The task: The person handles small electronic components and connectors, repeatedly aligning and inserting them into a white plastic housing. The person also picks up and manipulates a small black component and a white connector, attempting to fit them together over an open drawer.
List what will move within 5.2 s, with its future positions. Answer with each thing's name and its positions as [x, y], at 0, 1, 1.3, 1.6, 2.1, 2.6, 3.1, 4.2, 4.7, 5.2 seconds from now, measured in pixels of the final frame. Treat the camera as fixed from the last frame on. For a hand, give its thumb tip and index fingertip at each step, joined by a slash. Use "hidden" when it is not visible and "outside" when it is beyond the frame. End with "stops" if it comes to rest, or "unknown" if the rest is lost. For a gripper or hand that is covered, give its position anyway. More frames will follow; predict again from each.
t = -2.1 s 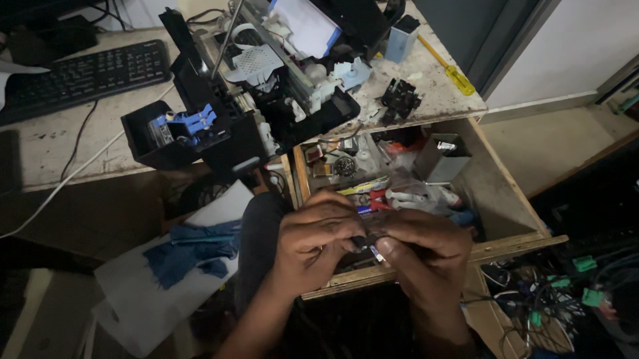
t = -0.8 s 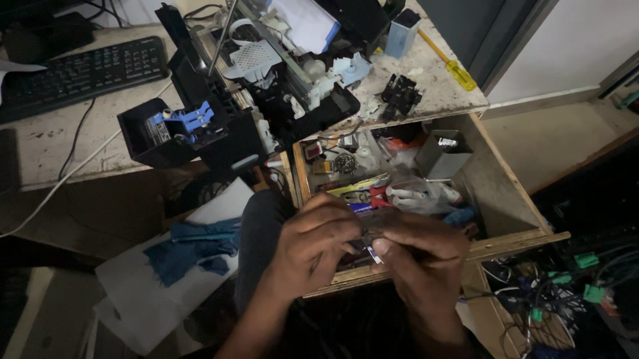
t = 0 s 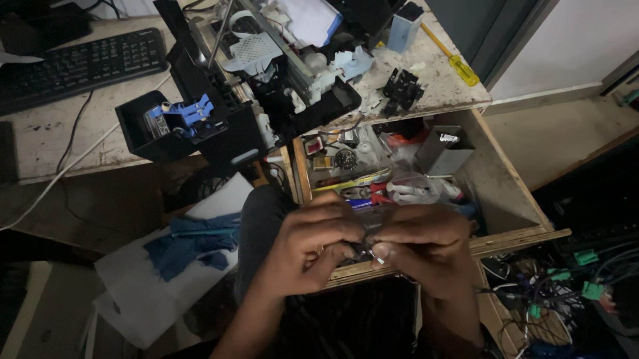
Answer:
small black component: [364, 250] [369, 244] [368, 244] [367, 241] [367, 241] [367, 240] [365, 241] [365, 219] [367, 208] [359, 201]
left hand: [353, 250]/[358, 237] [359, 241]/[366, 234] [359, 242]/[366, 233] [358, 237]/[365, 232] [358, 236]/[364, 229] [362, 239]/[364, 228] [362, 237]/[364, 229] [358, 221]/[365, 218] [356, 211]/[357, 212] [354, 206]/[353, 190]
right hand: [379, 248]/[370, 235] [390, 234]/[382, 221] [385, 239]/[380, 224] [384, 238]/[383, 220] [385, 237]/[382, 220] [387, 237]/[385, 220] [382, 239]/[384, 224] [360, 228]/[370, 201] [364, 218]/[369, 196] [363, 210]/[363, 196]

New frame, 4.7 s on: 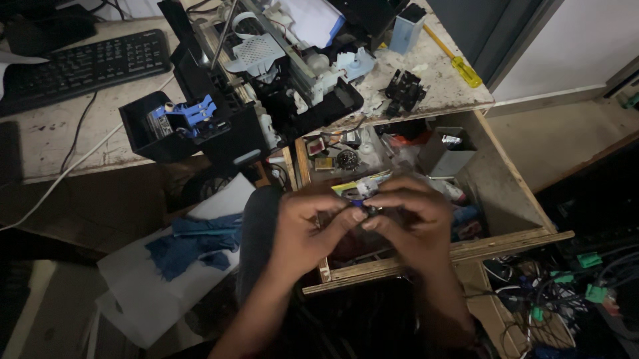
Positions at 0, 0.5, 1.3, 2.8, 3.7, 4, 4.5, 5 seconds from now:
small black component: [368, 210] [361, 204] [352, 206] [360, 206] [352, 210] [356, 209] [359, 207] [367, 209]
left hand: [358, 213]/[359, 214] [356, 208]/[355, 192] [340, 205]/[343, 199] [346, 219]/[350, 201] [348, 214]/[345, 200] [341, 209]/[340, 198] [352, 215]/[349, 200] [351, 206]/[342, 199]
right hand: [366, 220]/[371, 198] [365, 212]/[365, 198] [359, 212]/[355, 208] [356, 213]/[366, 194] [364, 211]/[359, 200] [363, 208]/[364, 194] [358, 211]/[366, 196] [366, 215]/[375, 197]

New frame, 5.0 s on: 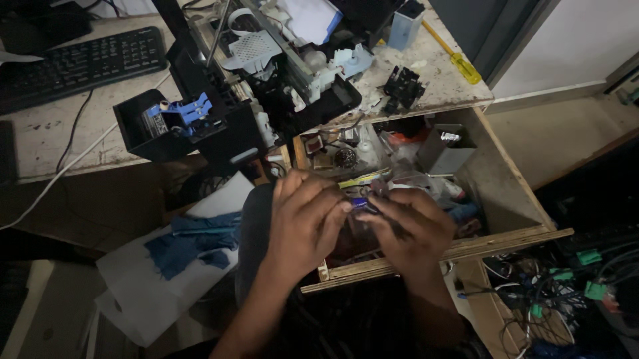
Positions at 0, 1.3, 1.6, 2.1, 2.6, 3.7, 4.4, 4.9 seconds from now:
small black component: [367, 208] [360, 211] [367, 217] [366, 216] [361, 216] [371, 222] [363, 227] [383, 205]
left hand: [351, 205]/[342, 198] [359, 213]/[347, 201] [331, 198]/[328, 195] [359, 230]/[349, 211] [355, 223]/[349, 210] [362, 225]/[348, 220] [360, 229]/[335, 228] [357, 228]/[348, 218]
right hand: [367, 214]/[375, 195] [359, 216]/[363, 198] [365, 225]/[366, 205] [366, 221]/[373, 201] [373, 216]/[368, 209] [379, 226]/[370, 207] [368, 227]/[364, 215] [387, 208]/[385, 191]

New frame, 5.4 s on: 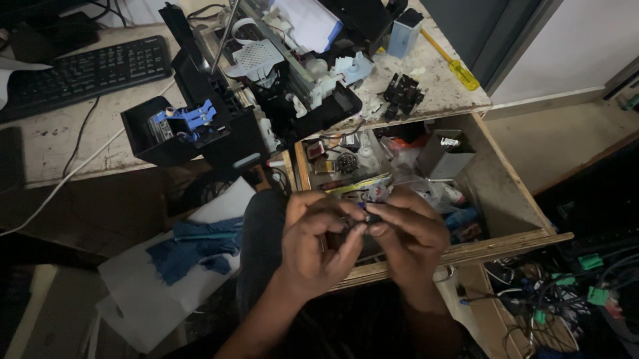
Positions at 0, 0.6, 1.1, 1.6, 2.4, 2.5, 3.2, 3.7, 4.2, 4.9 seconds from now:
small black component: [370, 218] [362, 228] [366, 228] [364, 240] [361, 238] [361, 239] [364, 235] [361, 232] stops
left hand: [364, 220]/[340, 220] [360, 232]/[339, 225] [357, 243]/[336, 261] [361, 240]/[327, 245] [352, 240]/[332, 237] [356, 241]/[333, 239] [355, 233]/[329, 241] [352, 235]/[330, 235] [355, 239]/[350, 228] [360, 247]/[342, 232]
right hand: [371, 225]/[374, 205] [358, 231]/[366, 212] [360, 236]/[369, 220] [367, 246]/[362, 226] [357, 239]/[363, 220] [357, 241]/[362, 222] [361, 239]/[368, 217] [354, 238]/[366, 218] [350, 243]/[365, 220] [361, 236]/[363, 218]

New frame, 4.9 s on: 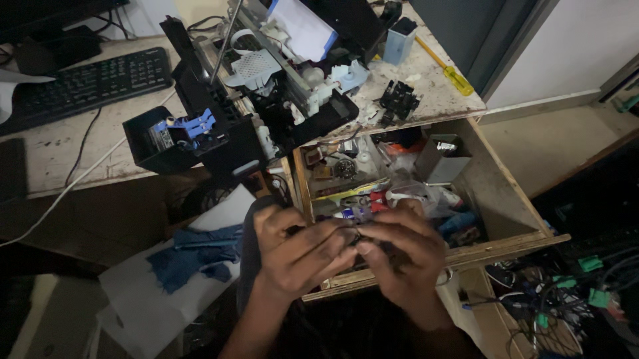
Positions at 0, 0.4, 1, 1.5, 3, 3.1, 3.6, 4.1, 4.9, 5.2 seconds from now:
small black component: [356, 237] [358, 230] [357, 192] [368, 182] hidden hidden hidden hidden [393, 90] [392, 93]
small white piece: [412, 78] [412, 78] [412, 78] [412, 78] [412, 78] [412, 78] [455, 28] outside [429, 62] [430, 62]
left hand: [359, 252]/[341, 238] [357, 240]/[351, 225] [357, 198]/[350, 183] [368, 196]/[363, 177] [404, 278]/[415, 269] [399, 275]/[409, 268] [391, 259]/[404, 258] [425, 185]/[428, 170] [390, 115]/[391, 81] [393, 116]/[393, 84]
right hand: [359, 241]/[361, 224] [367, 230]/[362, 224] [452, 122]/[442, 115] [412, 88]/[413, 84] [500, 53]/[496, 31] [495, 63]/[489, 42] [444, 75]/[437, 61] [443, 54]/[444, 40] [409, 98]/[398, 92] [412, 101]/[400, 95]

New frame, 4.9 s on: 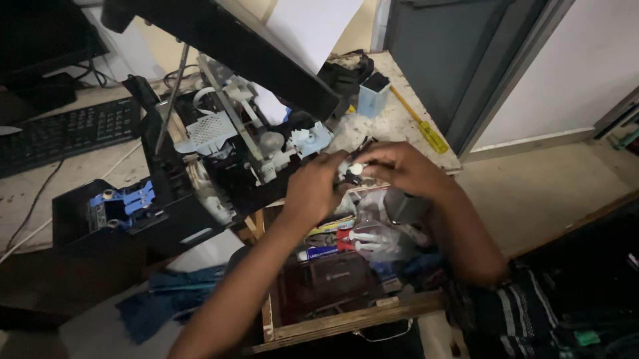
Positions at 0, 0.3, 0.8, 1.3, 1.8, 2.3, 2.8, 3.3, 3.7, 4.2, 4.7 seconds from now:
small black component: [348, 163] [346, 167] [338, 176] [357, 170] [348, 174] [348, 175] [352, 180] [347, 175] [341, 177] [344, 184] hidden
small white piece: [355, 170] [354, 173] [352, 173] [345, 175] [343, 177] [343, 178] [345, 182] [344, 182] [342, 185] [342, 190] [341, 195]
left hand: [346, 187]/[346, 153] [347, 190]/[346, 159] [344, 190]/[343, 162] [337, 179]/[339, 165] [337, 177]/[339, 171] [335, 180]/[338, 177] [340, 185]/[337, 179] [332, 174]/[338, 176] [332, 173]/[339, 186] [334, 179]/[341, 188] [332, 181]/[341, 185]
right hand: [364, 172]/[355, 164] [366, 176]/[355, 169] [362, 176]/[353, 165] [353, 181]/[351, 162] [351, 184]/[352, 171] [350, 187]/[354, 174] [353, 191]/[356, 179] [355, 182]/[349, 170] [352, 190]/[346, 173] [353, 196]/[352, 181] [346, 207]/[341, 189]

